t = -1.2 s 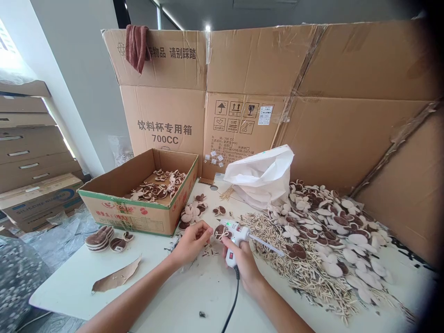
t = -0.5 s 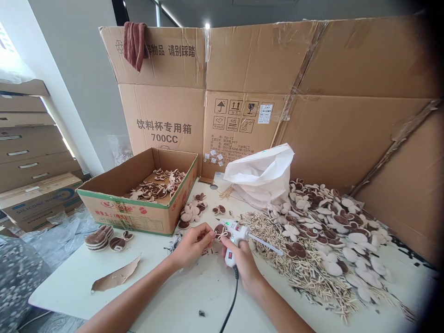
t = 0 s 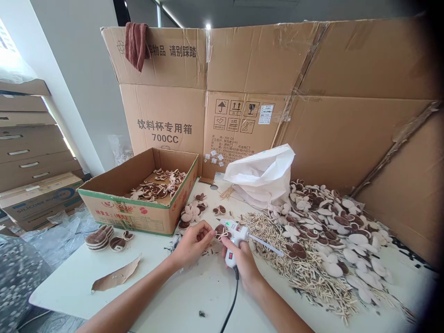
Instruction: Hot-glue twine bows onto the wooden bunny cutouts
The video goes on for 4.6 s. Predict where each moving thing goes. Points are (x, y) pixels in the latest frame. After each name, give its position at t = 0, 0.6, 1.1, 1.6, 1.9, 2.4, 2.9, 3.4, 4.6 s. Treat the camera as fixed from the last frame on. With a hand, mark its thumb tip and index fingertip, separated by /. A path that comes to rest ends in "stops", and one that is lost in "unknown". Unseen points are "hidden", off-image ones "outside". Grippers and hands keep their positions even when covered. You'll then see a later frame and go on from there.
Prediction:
white hot glue gun: (237, 237) (237, 237) (237, 237) (237, 237) (236, 236) (235, 237) (232, 238) (231, 239) (229, 241)
brown wooden bunny cutout: (221, 232) (220, 232) (220, 232) (220, 232) (219, 233) (218, 234) (214, 236) (214, 238) (215, 243)
left hand: (215, 230)/(213, 238) (211, 227)/(212, 233) (202, 219)/(202, 232) (207, 222)/(205, 230) (210, 225)/(206, 229) (211, 225)/(209, 230) (210, 225)/(209, 235) (213, 229)/(209, 239) (215, 238)/(212, 246)
right hand: (221, 234)/(221, 241) (221, 234)/(222, 242) (221, 234)/(222, 241) (221, 234)/(221, 243) (220, 235)/(221, 243) (218, 237)/(220, 249) (216, 239)/(217, 247) (216, 240)/(217, 247) (214, 242)/(219, 255)

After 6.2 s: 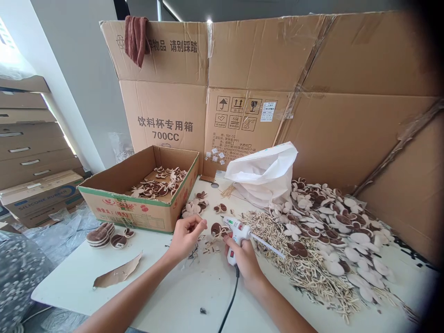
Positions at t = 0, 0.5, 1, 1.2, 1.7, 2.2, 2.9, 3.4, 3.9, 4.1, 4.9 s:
left hand: (207, 220)/(204, 232) (204, 224)/(193, 227) (205, 219)/(203, 227) (204, 216)/(203, 223) (204, 215)/(199, 229) (217, 230)/(214, 238) (215, 228)/(213, 238) (210, 220)/(211, 229) (207, 219)/(204, 231) (204, 216)/(200, 233) (203, 214)/(201, 233)

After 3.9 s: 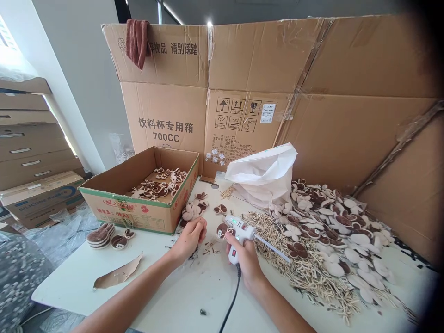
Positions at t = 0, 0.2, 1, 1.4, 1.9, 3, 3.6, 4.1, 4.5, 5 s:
brown wooden bunny cutout: (223, 230) (223, 230) (223, 230) (222, 230) (221, 230) (213, 236) (211, 231) (205, 229) (162, 179) hidden
left hand: (207, 220)/(204, 231) (204, 217)/(200, 233) (203, 215)/(201, 233) (214, 226)/(211, 232) (216, 230)/(214, 241) (223, 240)/(222, 238) (216, 230)/(213, 235) (217, 231)/(215, 229) (172, 190)/(158, 186) (209, 218)/(208, 221)
right hand: (226, 231)/(228, 236) (226, 230)/(228, 236) (227, 230)/(228, 239) (226, 230)/(227, 238) (225, 232)/(225, 240) (222, 235)/(223, 241) (225, 231)/(225, 240) (230, 229)/(228, 237) (236, 227)/(234, 235) (241, 225)/(236, 233)

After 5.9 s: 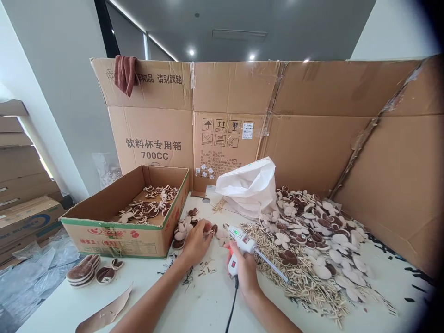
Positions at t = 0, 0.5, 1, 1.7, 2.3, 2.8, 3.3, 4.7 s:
brown wooden bunny cutout: (212, 229) (210, 230) (209, 230) (211, 232) (211, 231) (211, 230) (210, 230) (216, 258)
left hand: (209, 233)/(210, 230) (206, 226)/(207, 220) (207, 223)/(208, 221) (208, 223)/(209, 222) (208, 223)/(208, 222) (208, 223)/(208, 222) (206, 222)/(206, 222) (222, 246)/(218, 240)
right hand: (232, 239)/(228, 246) (233, 238)/(227, 246) (224, 244)/(222, 258) (225, 244)/(226, 259) (224, 246)/(226, 259) (223, 249)/(226, 262) (224, 247)/(224, 259) (224, 243)/(226, 248)

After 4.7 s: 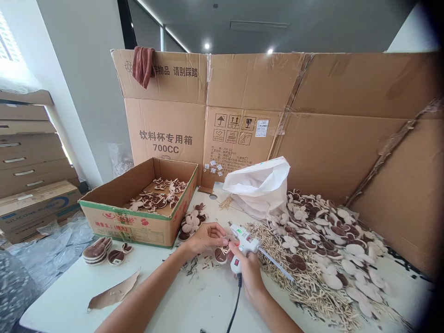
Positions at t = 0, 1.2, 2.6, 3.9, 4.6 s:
left hand: (228, 243)/(224, 236) (206, 247)/(211, 249) (219, 249)/(219, 243) (218, 240)/(216, 238) (219, 242)/(218, 242)

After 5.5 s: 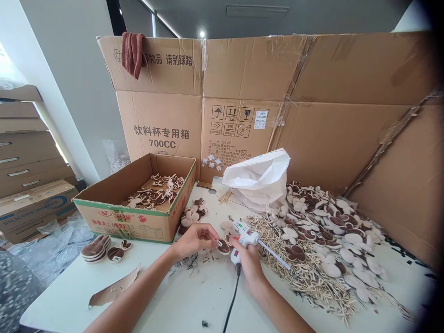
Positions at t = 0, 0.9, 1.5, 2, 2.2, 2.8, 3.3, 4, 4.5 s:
left hand: (220, 243)/(219, 241) (219, 243)/(220, 240) (220, 243)/(221, 242) (220, 246)/(220, 245) (220, 247)/(220, 247) (223, 252)/(221, 250) (223, 250)/(221, 249) (226, 251)/(220, 251) (225, 253)/(219, 259)

